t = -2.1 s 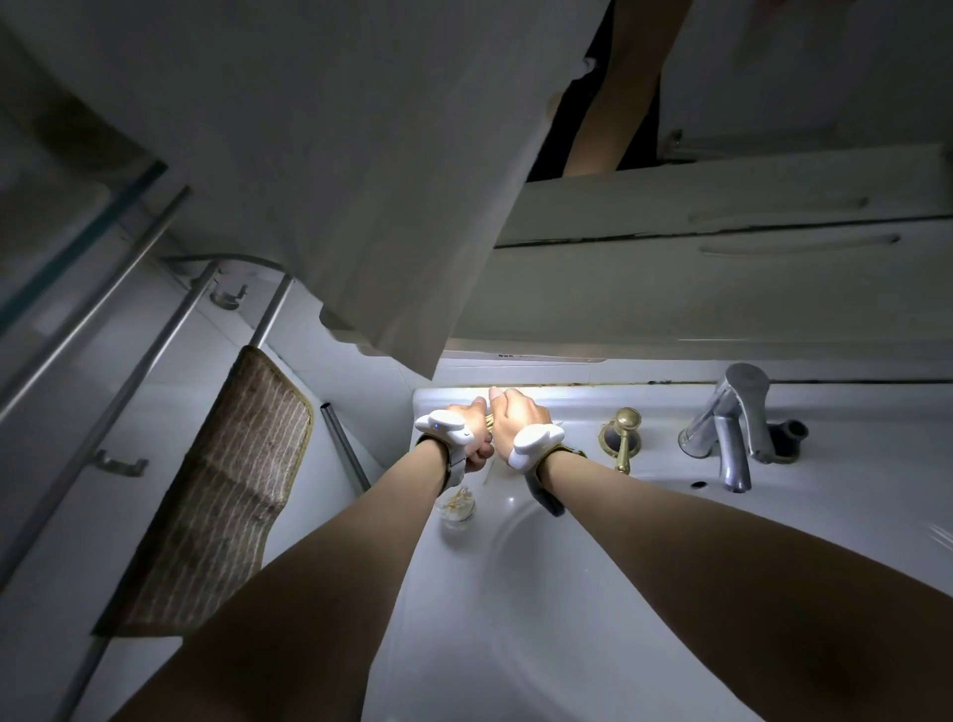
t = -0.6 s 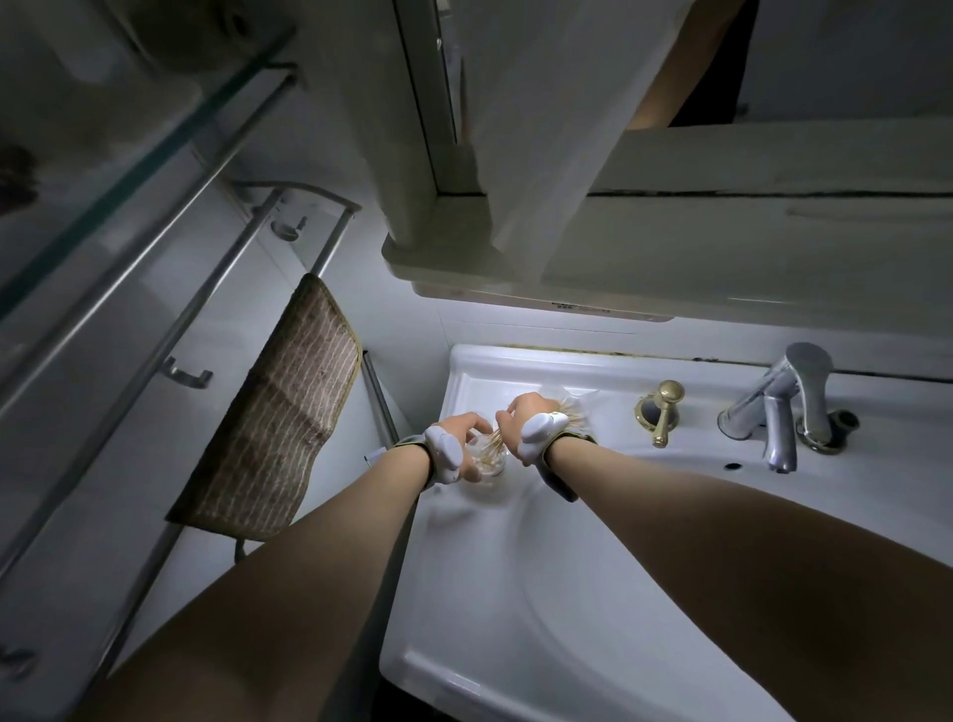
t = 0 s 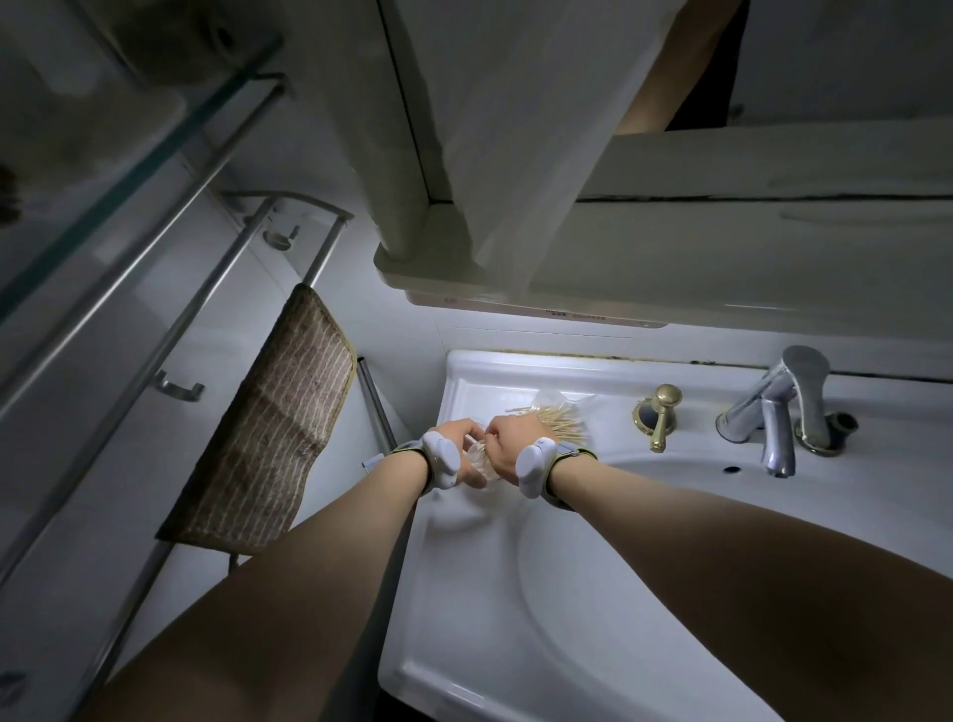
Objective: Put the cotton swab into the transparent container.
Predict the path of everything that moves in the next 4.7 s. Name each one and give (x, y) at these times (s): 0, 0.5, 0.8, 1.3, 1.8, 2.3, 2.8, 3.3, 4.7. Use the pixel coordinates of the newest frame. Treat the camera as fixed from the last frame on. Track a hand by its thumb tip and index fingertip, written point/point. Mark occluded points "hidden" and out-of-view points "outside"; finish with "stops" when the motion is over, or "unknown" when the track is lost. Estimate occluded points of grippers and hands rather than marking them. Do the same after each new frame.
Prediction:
left hand: (482, 484)/(486, 447) (482, 481)/(482, 444) (483, 481)/(485, 445) (478, 481)/(484, 449) (479, 479)/(487, 448) (497, 459)/(493, 437) (484, 453)/(475, 447) (470, 470)/(481, 445) (532, 411)/(528, 391)
right hand: (494, 444)/(499, 457) (499, 446)/(497, 454) (479, 429)/(488, 441) (490, 447)/(493, 458) (495, 454)/(499, 456) (508, 438)/(513, 460) (498, 447)/(501, 467) (487, 465)/(501, 464) (580, 405)/(583, 390)

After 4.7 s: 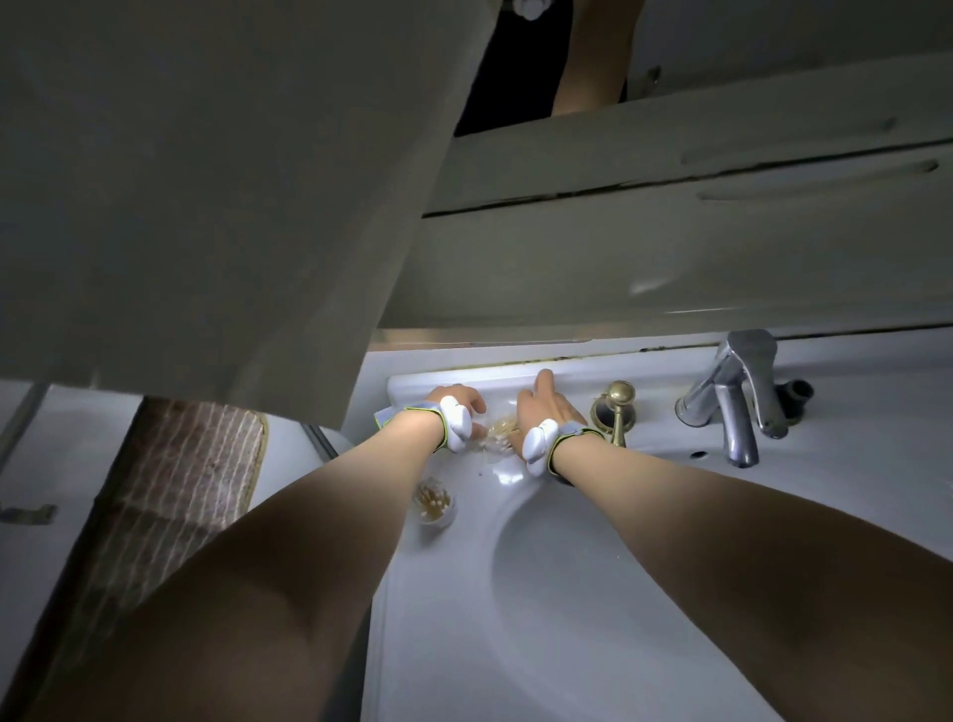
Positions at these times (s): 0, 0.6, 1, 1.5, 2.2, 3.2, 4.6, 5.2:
bunch of cotton swabs: hidden hidden hidden (487, 429) (459, 418) (440, 407) (471, 419) (464, 419)
left hand: (485, 431)/(478, 407) (462, 440)/(469, 425) (464, 446)/(473, 439) (462, 437)/(468, 432) (437, 430)/(435, 434) (437, 415)/(428, 437) (472, 417)/(471, 439) (436, 384)/(467, 406)
right hand: (533, 416)/(534, 398) (536, 421)/(536, 412) (520, 435)/(526, 420) (542, 424)/(538, 416) (552, 443)/(544, 436) (487, 392)/(499, 406) (485, 380)/(490, 410) (472, 380)/(474, 414)

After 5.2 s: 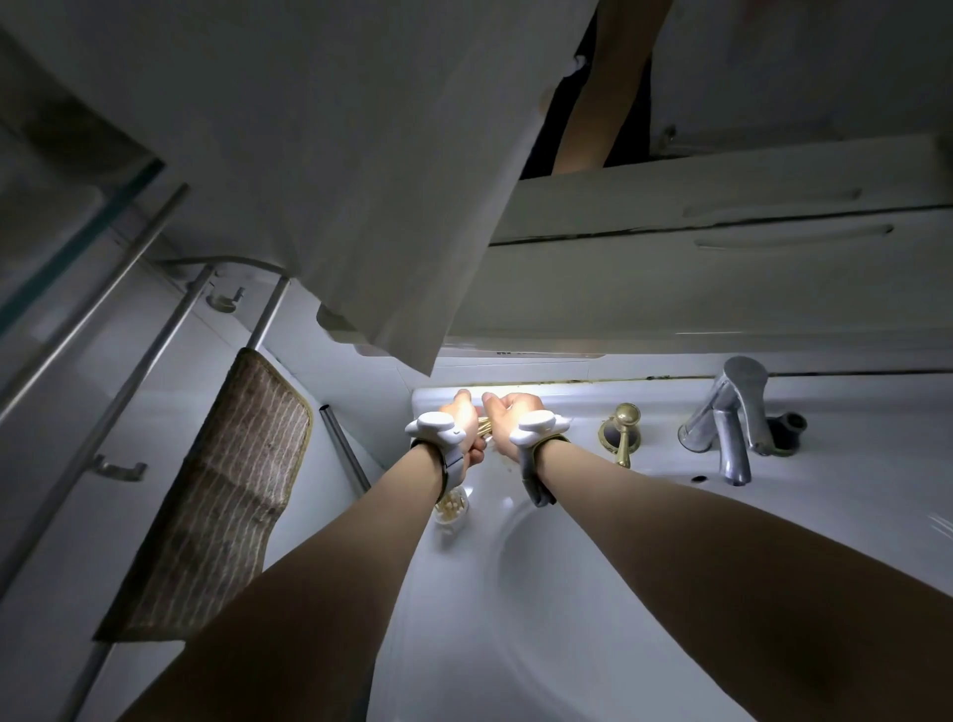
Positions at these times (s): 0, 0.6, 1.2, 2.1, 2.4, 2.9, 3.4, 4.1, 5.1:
bunch of cotton swabs: (484, 427) (478, 441) (497, 427) (497, 421) (487, 426) (491, 427) (483, 426) (473, 459) (439, 503)
left hand: (461, 395)/(487, 416) (454, 393)/(488, 400) (490, 425)/(497, 431) (483, 420)/(507, 420) (467, 412)/(482, 419) (476, 404)/(494, 428) (462, 412)/(478, 424) (429, 501)/(439, 467) (441, 532)/(455, 497)
right hand: (493, 392)/(493, 423) (491, 396)/(474, 419) (515, 381)/(511, 410) (514, 388)/(509, 414) (505, 389)/(502, 417) (514, 387)/(512, 409) (491, 402)/(499, 432) (478, 433)/(488, 461) (442, 499)/(450, 507)

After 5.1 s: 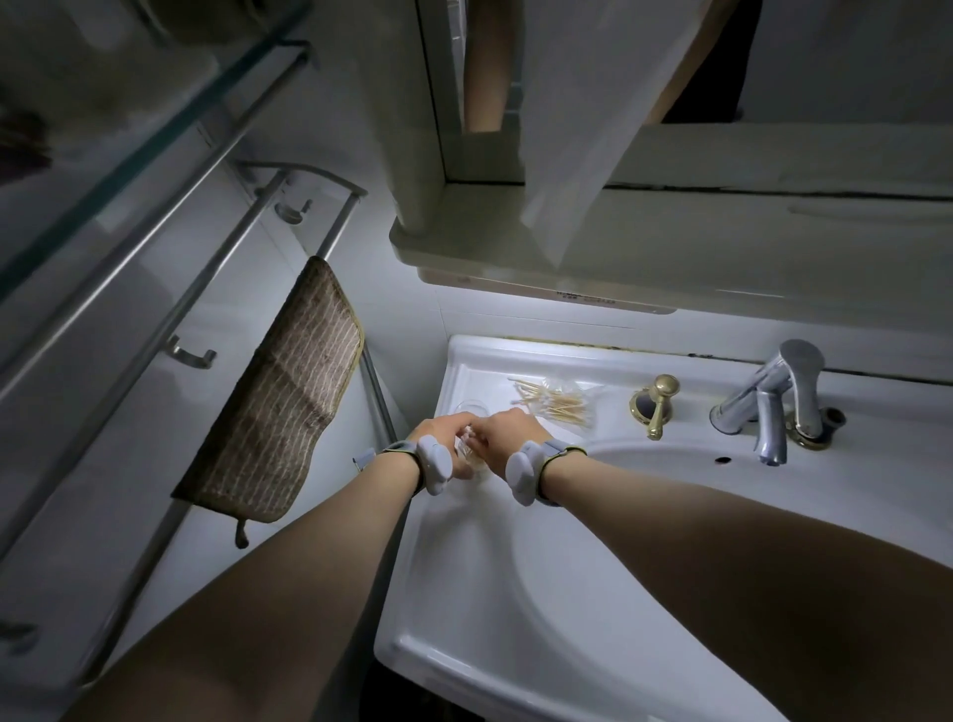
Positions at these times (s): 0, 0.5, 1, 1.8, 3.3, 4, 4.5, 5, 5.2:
bunch of cotton swabs: (469, 442) (466, 444) (467, 446) (470, 447) (477, 452) (478, 461) (480, 456) (475, 459) hidden
left hand: (470, 469)/(485, 439) (468, 476)/(484, 438) (464, 475)/(483, 441) (476, 474)/(481, 437) (487, 466)/(478, 447) (481, 449)/(478, 447) (479, 441)/(479, 447) (472, 438)/(474, 446) (465, 421)/(470, 427)
right hand: (473, 439)/(479, 448) (483, 459)/(477, 457) (473, 443)/(478, 450) (480, 443)/(494, 455) (496, 443)/(494, 467) (478, 447)/(484, 462) (477, 452)/(487, 459) (484, 446)/(486, 458) (522, 436)/(518, 452)

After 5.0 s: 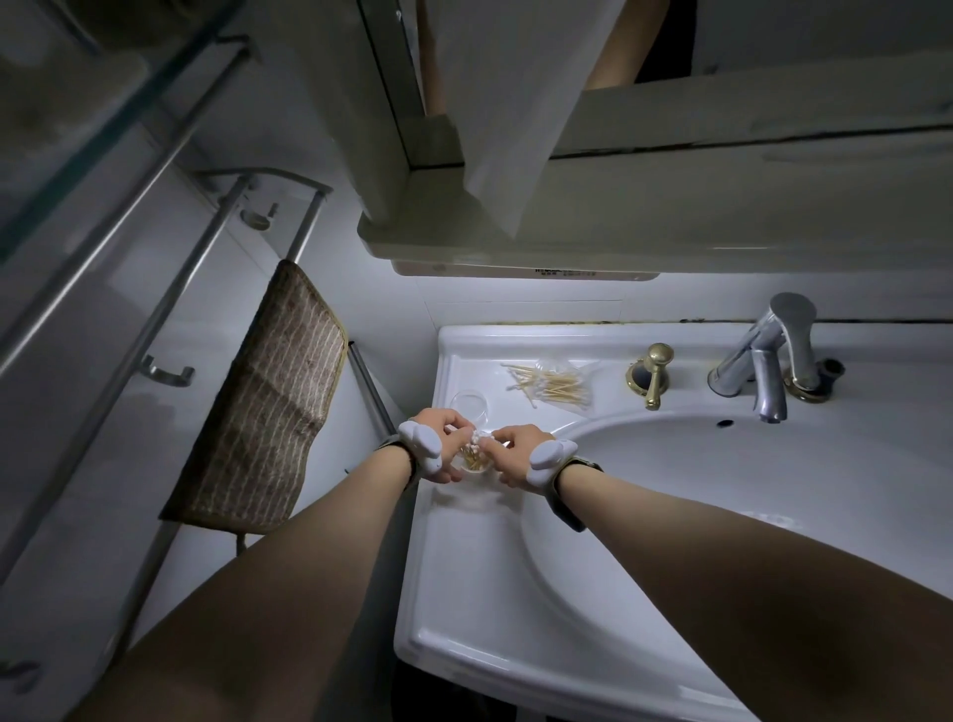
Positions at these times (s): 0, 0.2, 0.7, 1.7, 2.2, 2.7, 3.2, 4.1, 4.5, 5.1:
bunch of cotton swabs: hidden hidden hidden (540, 377) (548, 382) (551, 382) (541, 372) (550, 380) (552, 379) (523, 365)
left hand: (469, 428)/(472, 436) (460, 412)/(466, 418) (515, 385)/(519, 358) (495, 390)/(514, 385) (513, 383)/(525, 372) (529, 377)/(544, 373) (506, 383)/(518, 379) (535, 383)/(542, 362) (520, 391)/(529, 388) (504, 378)/(503, 377)
right hand: (482, 435)/(486, 447) (519, 421)/(517, 437) (585, 391)/(585, 377) (598, 379)/(596, 372) (592, 382)/(587, 376) (583, 380)/(583, 374) (596, 372)/(588, 373) (593, 375)/(588, 375) (592, 377)/(587, 381) (618, 388)/(607, 385)

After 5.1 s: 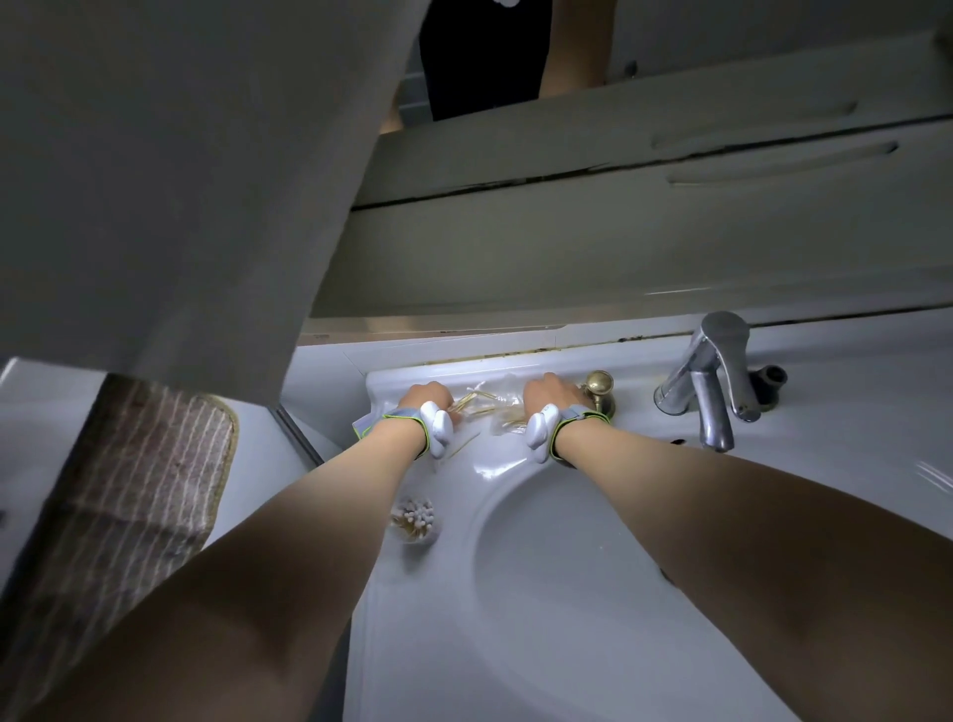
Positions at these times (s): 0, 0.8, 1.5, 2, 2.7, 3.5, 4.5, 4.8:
bunch of cotton swabs: (460, 406) (438, 401) (437, 411) (432, 390) (442, 398) (410, 392) (445, 397) (459, 400)
left hand: (442, 423)/(439, 424) (435, 421)/(435, 433) (444, 417)/(443, 428) (436, 396)/(446, 402) (443, 397)/(454, 408) (414, 385)/(428, 394) (446, 404)/(455, 406) (465, 409)/(471, 416)
right hand: (559, 427)/(548, 423) (504, 438)/(496, 426) (481, 428)/(476, 431) (445, 420)/(453, 441) (451, 424)/(457, 446) (462, 438)/(485, 451) (481, 369)/(476, 389) (458, 350)/(463, 367)

